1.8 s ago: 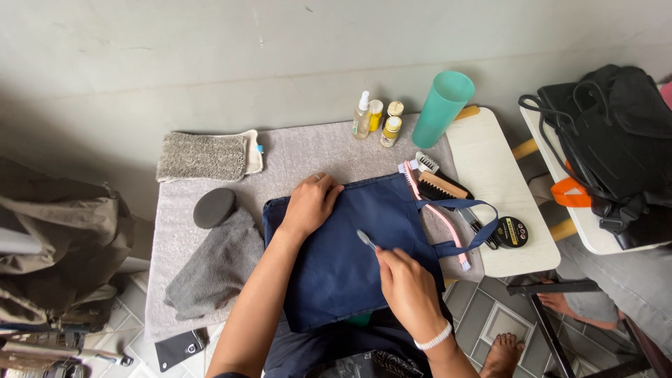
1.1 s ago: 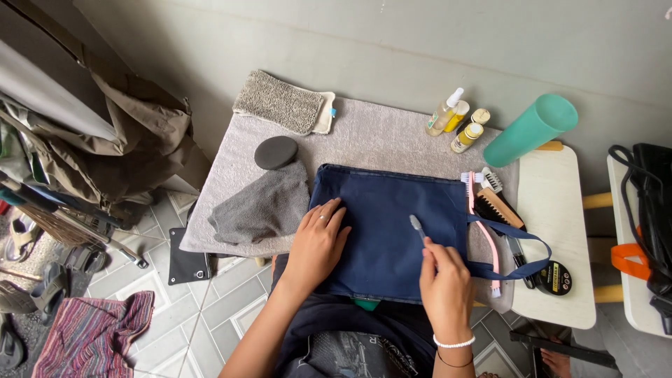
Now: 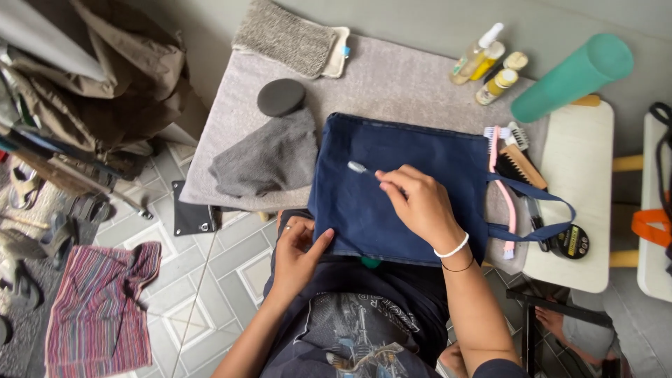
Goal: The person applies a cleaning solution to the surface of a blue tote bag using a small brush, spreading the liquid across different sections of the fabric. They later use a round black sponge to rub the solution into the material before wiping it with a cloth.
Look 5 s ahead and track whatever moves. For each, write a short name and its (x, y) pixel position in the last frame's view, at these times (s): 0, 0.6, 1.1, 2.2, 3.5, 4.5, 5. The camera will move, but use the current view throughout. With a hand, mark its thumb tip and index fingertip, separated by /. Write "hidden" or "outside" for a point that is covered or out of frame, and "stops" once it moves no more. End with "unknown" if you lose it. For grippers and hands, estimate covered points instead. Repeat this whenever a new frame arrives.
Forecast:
small clear toothbrush: (374, 173) (655, 64) hidden (343, 167) (377, 158) (660, 50) (655, 55)
left hand: (330, 231)/(321, 233) (326, 236)/(319, 219) (326, 231)/(321, 231) (312, 235)/(295, 211) (317, 234)/(294, 204) (328, 244)/(312, 212) (327, 235)/(310, 214)
right hand: (384, 184)/(379, 185) outside (594, 72)/(592, 79) (359, 169)/(349, 167) (390, 160)/(384, 160) (655, 70)/(671, 56) (622, 65)/(593, 70)

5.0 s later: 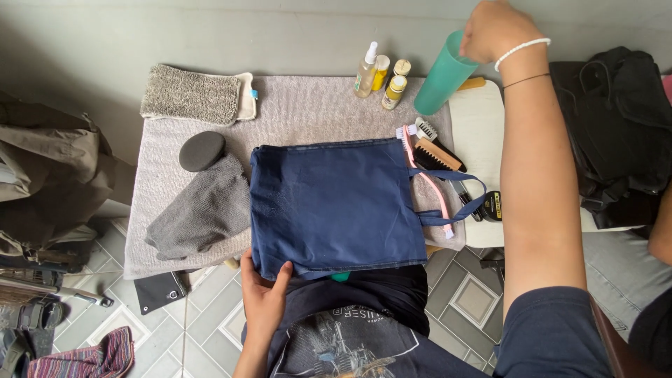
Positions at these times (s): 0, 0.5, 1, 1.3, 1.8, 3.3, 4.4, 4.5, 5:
small clear toothbrush: (496, 39) (496, 43) (328, 187) (329, 191) (343, 203) (352, 196) (353, 197) (354, 198) (358, 193)
left hand: (287, 263)/(265, 248) (283, 264)/(251, 251) (285, 267)/(255, 256) (288, 269)/(257, 255) (286, 272)/(257, 250) (316, 265)/(306, 253) (279, 265)/(253, 259) (279, 266)/(273, 246) (342, 269)/(349, 269)
right hand: (484, 49)/(466, 57) (520, 45)/(511, 60) (344, 187)/(333, 185) (345, 187)/(336, 188) (357, 201)/(350, 203) (365, 197)/(359, 195) (365, 195)/(363, 196) (365, 198)/(363, 198) (369, 194)/(366, 193)

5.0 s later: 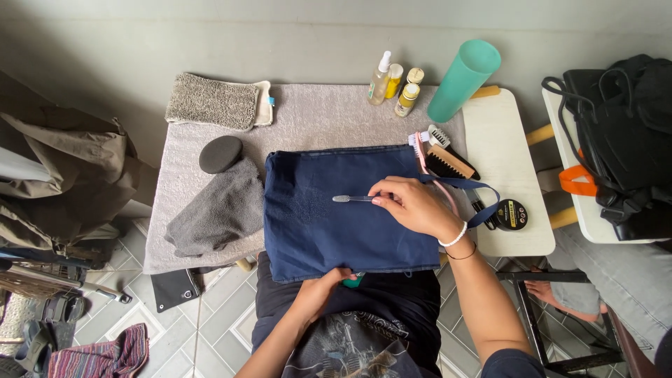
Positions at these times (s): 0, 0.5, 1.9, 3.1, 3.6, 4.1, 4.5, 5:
small clear toothbrush: (363, 198) (364, 201) (366, 195) (379, 209) (390, 194) (396, 194) (399, 202) (394, 187)
left hand: (347, 274)/(354, 274) (349, 258)/(343, 257) (347, 260)/(341, 260) (347, 263)/(333, 269) (351, 259)/(347, 268) (350, 258)/(346, 259) (349, 257)/(344, 259) (351, 262)/(354, 267)
right hand: (374, 200)/(372, 199) (375, 201)/(374, 202) (376, 195)/(376, 196) (389, 207)/(391, 213) (402, 194)/(403, 198) (407, 194)/(407, 198) (409, 203)/(407, 205) (403, 188)/(403, 190)

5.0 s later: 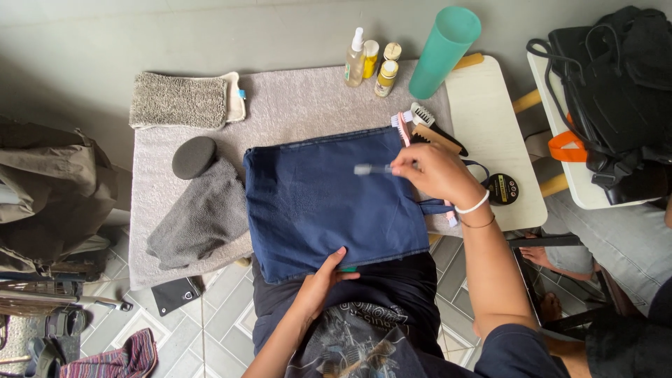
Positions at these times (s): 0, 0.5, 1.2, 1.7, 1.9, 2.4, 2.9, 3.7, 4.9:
navy blue tote bag: (336, 204) (327, 196) (328, 196) (330, 195) (328, 195) (332, 197) (329, 198) (336, 200) (320, 189)
small clear toothbrush: (384, 169) (296, 212) (379, 205) (304, 200) (351, 192) (320, 204) (383, 199) (440, 221) (390, 105)
left hand: (345, 250)/(350, 253) (271, 184)/(283, 172) (283, 165)/(286, 150) (281, 165)/(284, 150) (280, 166)/(285, 151) (283, 169)/(286, 153) (301, 176)/(290, 151) (349, 153)/(342, 142) (262, 125)/(237, 106)
right hand: (393, 169)/(394, 171) (308, 222)/(303, 221) (391, 217)/(386, 215) (316, 210)/(311, 206) (360, 205)/(355, 201) (330, 215)/(325, 218) (391, 211)/(390, 203) (405, 240)/(423, 245) (358, 107)/(383, 116)

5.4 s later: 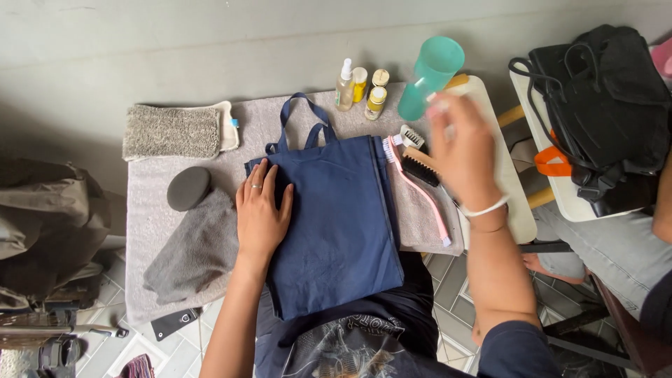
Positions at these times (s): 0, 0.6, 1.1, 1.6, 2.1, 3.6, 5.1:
small clear toothbrush: (433, 99) (413, 121) (398, 137) (338, 182) (333, 172) (294, 157) (336, 171)
left hand: (291, 187)/(276, 168) (290, 189)/(276, 169) (272, 186)/(271, 170) (271, 185)/(269, 170) (266, 184)/(260, 165) (254, 183)/(256, 167) (266, 182)/(255, 165)
right hand: (437, 110)/(431, 106) (452, 64)/(461, 54) (400, 133)/(389, 131) (349, 181)/(343, 184) (343, 173)/(336, 173) (305, 158)/(301, 162) (345, 173)/(341, 173)

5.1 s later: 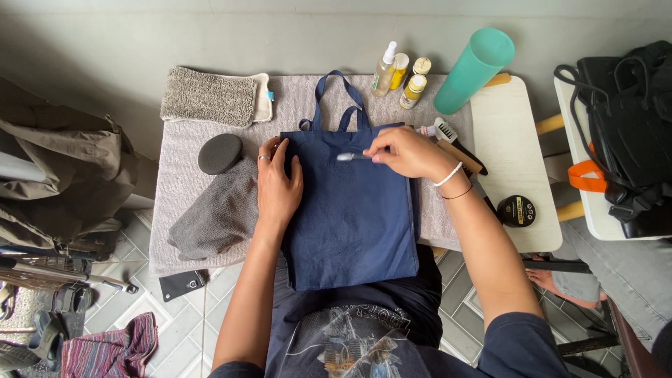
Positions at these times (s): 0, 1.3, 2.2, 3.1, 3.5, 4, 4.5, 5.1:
small clear toothbrush: (365, 156) (376, 175) (379, 191) (379, 213) (391, 167) (395, 160) (525, 52) hidden
right hand: (374, 159)/(370, 159) (385, 185)/(380, 188) (389, 199)/(381, 201) (391, 223)/(381, 223) (398, 176)/(393, 173) (405, 171)/(397, 165) (543, 60)/(541, 71) (496, 58)/(489, 66)

